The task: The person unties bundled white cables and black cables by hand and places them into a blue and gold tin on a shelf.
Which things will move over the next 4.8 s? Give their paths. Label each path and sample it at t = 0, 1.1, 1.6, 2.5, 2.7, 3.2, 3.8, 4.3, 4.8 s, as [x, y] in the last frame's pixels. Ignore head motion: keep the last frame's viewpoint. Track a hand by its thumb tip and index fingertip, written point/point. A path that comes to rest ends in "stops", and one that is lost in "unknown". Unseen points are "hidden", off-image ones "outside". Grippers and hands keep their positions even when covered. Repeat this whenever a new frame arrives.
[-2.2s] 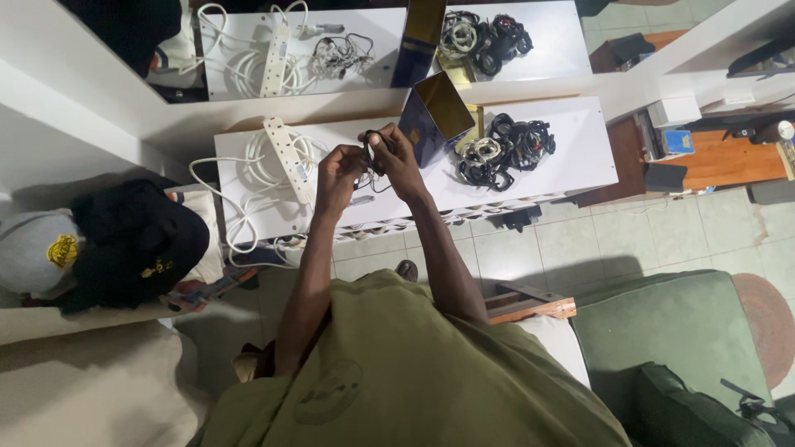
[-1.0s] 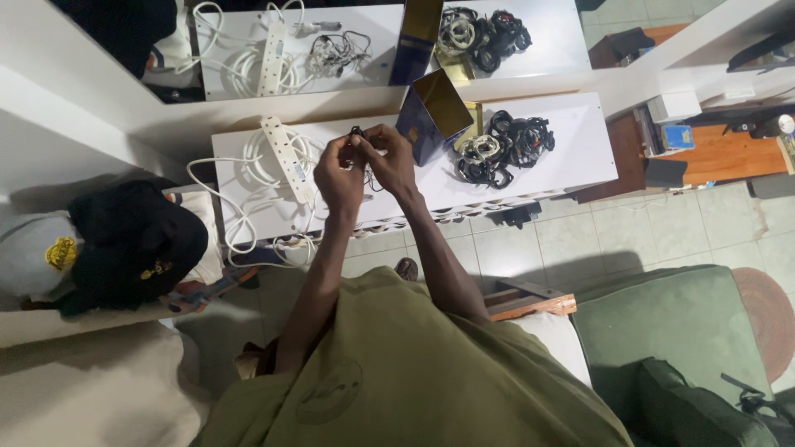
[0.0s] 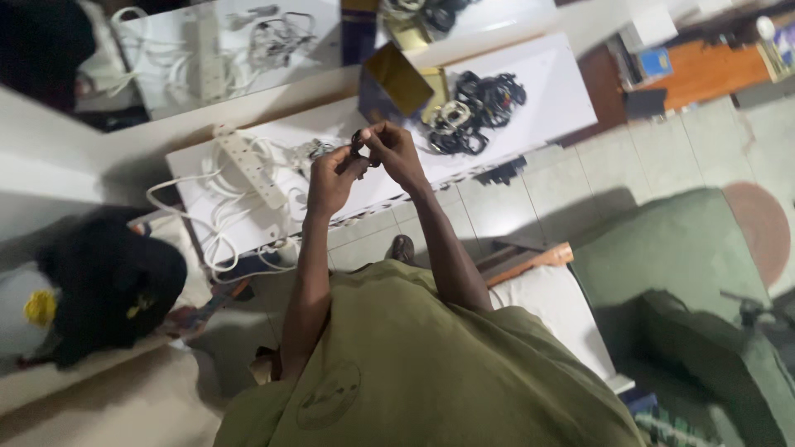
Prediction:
thin black cable: [359, 142] [480, 110] hidden hidden hidden hidden hidden hidden hidden
thin black cable: hidden [317, 162] [317, 162] [344, 150] [339, 144] [326, 108] [346, 128] [318, 144] [319, 133]
left hand: [366, 162]/[366, 152] [475, 99]/[472, 97] [427, 124]/[427, 122] [332, 160]/[331, 154] [320, 146]/[326, 140] [310, 125]/[319, 122] [346, 146]/[345, 142] [319, 137]/[316, 135] [308, 135]/[306, 129]
right hand: [364, 136]/[364, 139] [482, 124]/[489, 113] [429, 134]/[424, 135] [345, 144]/[348, 133] [347, 144]/[352, 133] [355, 104]/[340, 103] [342, 112]/[333, 99] [332, 148]/[323, 158] [332, 136]/[321, 147]

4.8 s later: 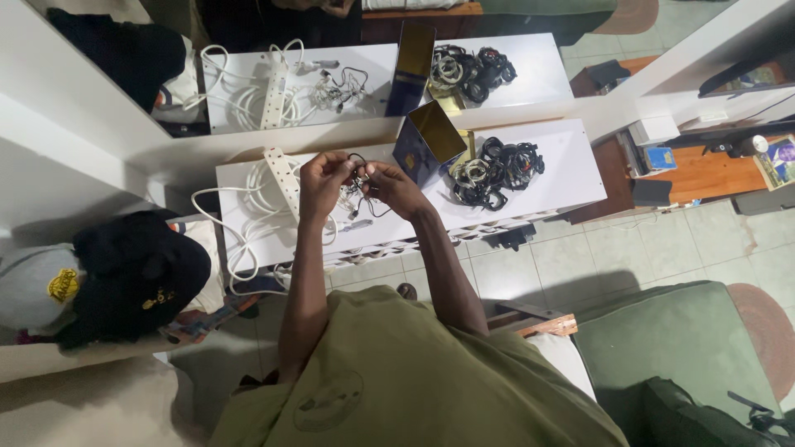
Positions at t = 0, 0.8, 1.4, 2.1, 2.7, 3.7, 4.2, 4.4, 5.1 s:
thin black cable: [356, 165] [373, 158] [365, 159] [364, 156] [372, 158] [483, 170] hidden hidden hidden
thin black cable: [376, 209] [376, 209] [376, 209] [376, 209] [376, 209] [376, 209] [376, 209] [376, 209] [396, 161]
left hand: [351, 162]/[349, 157] [355, 165]/[356, 154] [351, 165]/[347, 157] [362, 163]/[356, 152] [372, 173]/[364, 148] [487, 162]/[490, 154] [430, 173]/[432, 170] [396, 190]/[397, 182] [386, 165]/[393, 152]
right hand: [371, 166]/[360, 174] [385, 155]/[374, 159] [382, 155]/[369, 157] [373, 157]/[364, 155] [384, 159]/[375, 160] [497, 162]/[495, 163] [429, 179]/[425, 177] [394, 191]/[394, 181] [410, 165]/[404, 170]

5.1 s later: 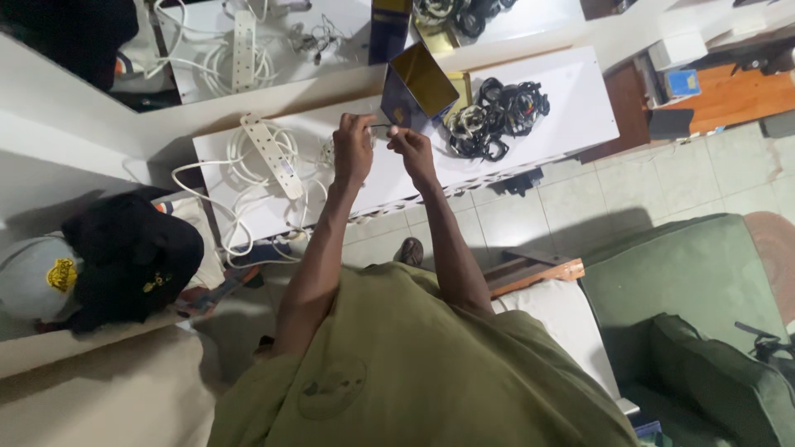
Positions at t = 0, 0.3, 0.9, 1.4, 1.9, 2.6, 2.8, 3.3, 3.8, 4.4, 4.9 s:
thin black cable: [380, 127] [370, 118] [350, 153] [356, 144] [355, 137] [355, 132] [363, 138] [367, 134] [356, 135] [355, 135] [386, 143]
left hand: [367, 134]/[373, 120] [363, 130]/[360, 127] [347, 143]/[346, 143] [346, 140]/[347, 134] [343, 139]/[340, 136] [357, 144]/[347, 132] [352, 145]/[349, 131] [349, 146]/[346, 138] [341, 141]/[345, 135] [349, 141]/[353, 132] [389, 162]/[387, 145]
right hand: [395, 132]/[389, 137] [398, 104]/[384, 113] [358, 156]/[352, 169] [368, 139]/[362, 150] [366, 135]/[357, 145] [363, 134]/[354, 141] [368, 135]/[362, 141] [382, 127]/[369, 135] [366, 135]/[358, 137] [364, 137]/[356, 140] [399, 139]/[390, 145]

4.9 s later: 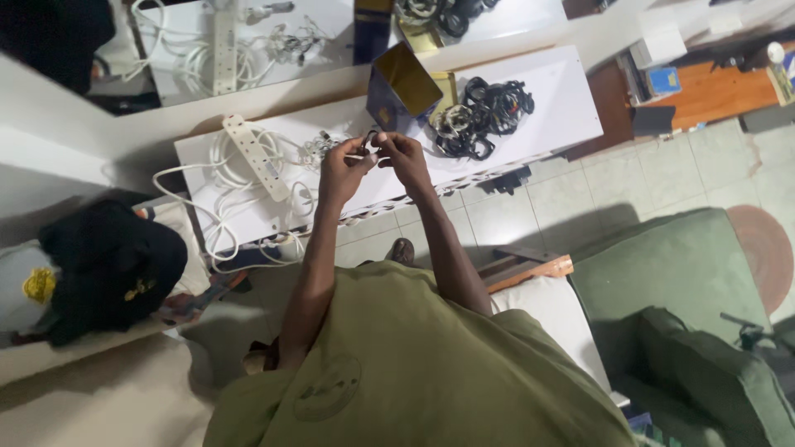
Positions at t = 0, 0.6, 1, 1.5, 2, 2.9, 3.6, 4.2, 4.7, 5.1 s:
thin black cable: [370, 140] [462, 136] [478, 107] hidden hidden hidden hidden hidden hidden hidden
thin white cable: [318, 150] [318, 150] [318, 150] [318, 150] [318, 150] [329, 125] [306, 101] [318, 113] [323, 85] [332, 121]
left hand: [374, 159]/[371, 143] [459, 137]/[456, 131] [470, 100]/[471, 94] [459, 115]/[462, 101] [335, 156]/[336, 150] [320, 82]/[322, 95] [275, 23]/[279, 35] outside outside [334, 102]/[314, 86]
right hand: [383, 136]/[375, 143] [472, 139]/[473, 135] [481, 113]/[490, 100] [467, 119]/[459, 119] [360, 157]/[360, 152] [341, 146]/[348, 132] [346, 152]/[348, 134] [294, 137]/[299, 135] [320, 123]/[330, 139] [323, 143]/[329, 131]

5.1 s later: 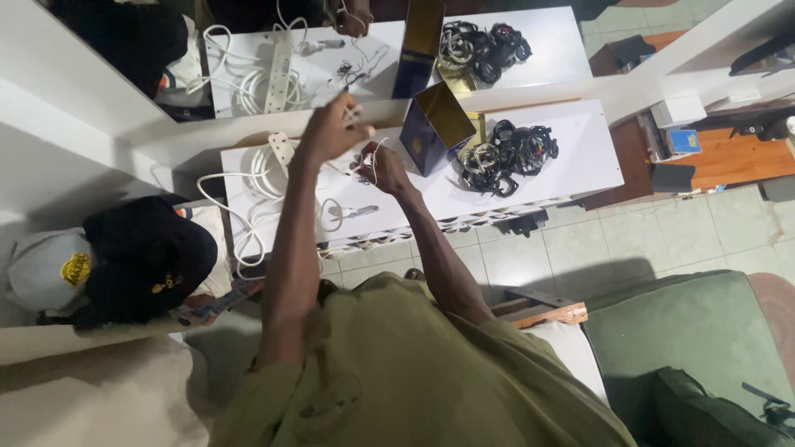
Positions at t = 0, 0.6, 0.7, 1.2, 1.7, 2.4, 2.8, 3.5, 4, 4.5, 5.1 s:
thin white cable: [368, 149] [355, 147] [351, 138] [359, 111] [344, 70] [355, 94] [351, 104] [394, 103] [352, 112] [381, 101] [365, 122]
left hand: [374, 132]/[357, 115] [338, 128]/[330, 132] [327, 115]/[323, 115] [333, 83]/[332, 76] [367, 23]/[361, 25] [293, 95]/[286, 105] [322, 124]/[309, 112] [382, 131]/[387, 135] [369, 107]/[347, 122] [370, 111]/[369, 98] [370, 132]/[362, 133]
right hand: [355, 168]/[362, 157] [368, 173]/[367, 158] [372, 166]/[370, 160] [406, 128]/[389, 138] [358, 100]/[339, 90] [435, 81]/[422, 95] [390, 75]/[384, 94] [417, 51]/[405, 55] [365, 113]/[356, 131] [400, 72]/[385, 80] [367, 110]/[364, 122]

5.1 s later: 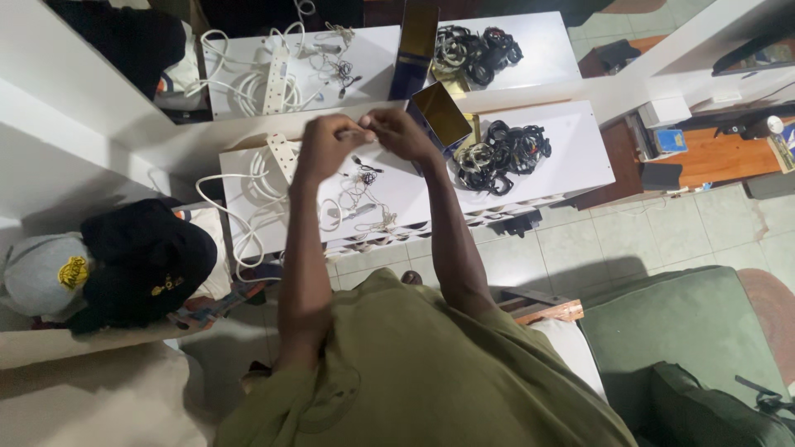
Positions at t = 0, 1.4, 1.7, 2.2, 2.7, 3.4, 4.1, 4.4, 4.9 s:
thin white cable: [364, 129] [353, 139] [369, 124] [378, 135] [391, 117] [397, 113] [384, 114] [379, 115] [361, 127]
left hand: [370, 139]/[362, 140] [343, 132]/[339, 125] [367, 139]/[365, 125] [380, 159]/[376, 148] [373, 159]/[369, 155] [382, 161]/[378, 155] [378, 153]/[375, 125] [379, 155]/[369, 124] [367, 143]/[362, 144]
right hand: [367, 118]/[363, 130] [358, 138]/[357, 154] [377, 95]/[364, 111] [383, 104]/[374, 122] [398, 90]/[387, 105] [410, 87]/[400, 93] [395, 94]/[386, 97] [388, 98]/[379, 101] [370, 106]/[356, 117]

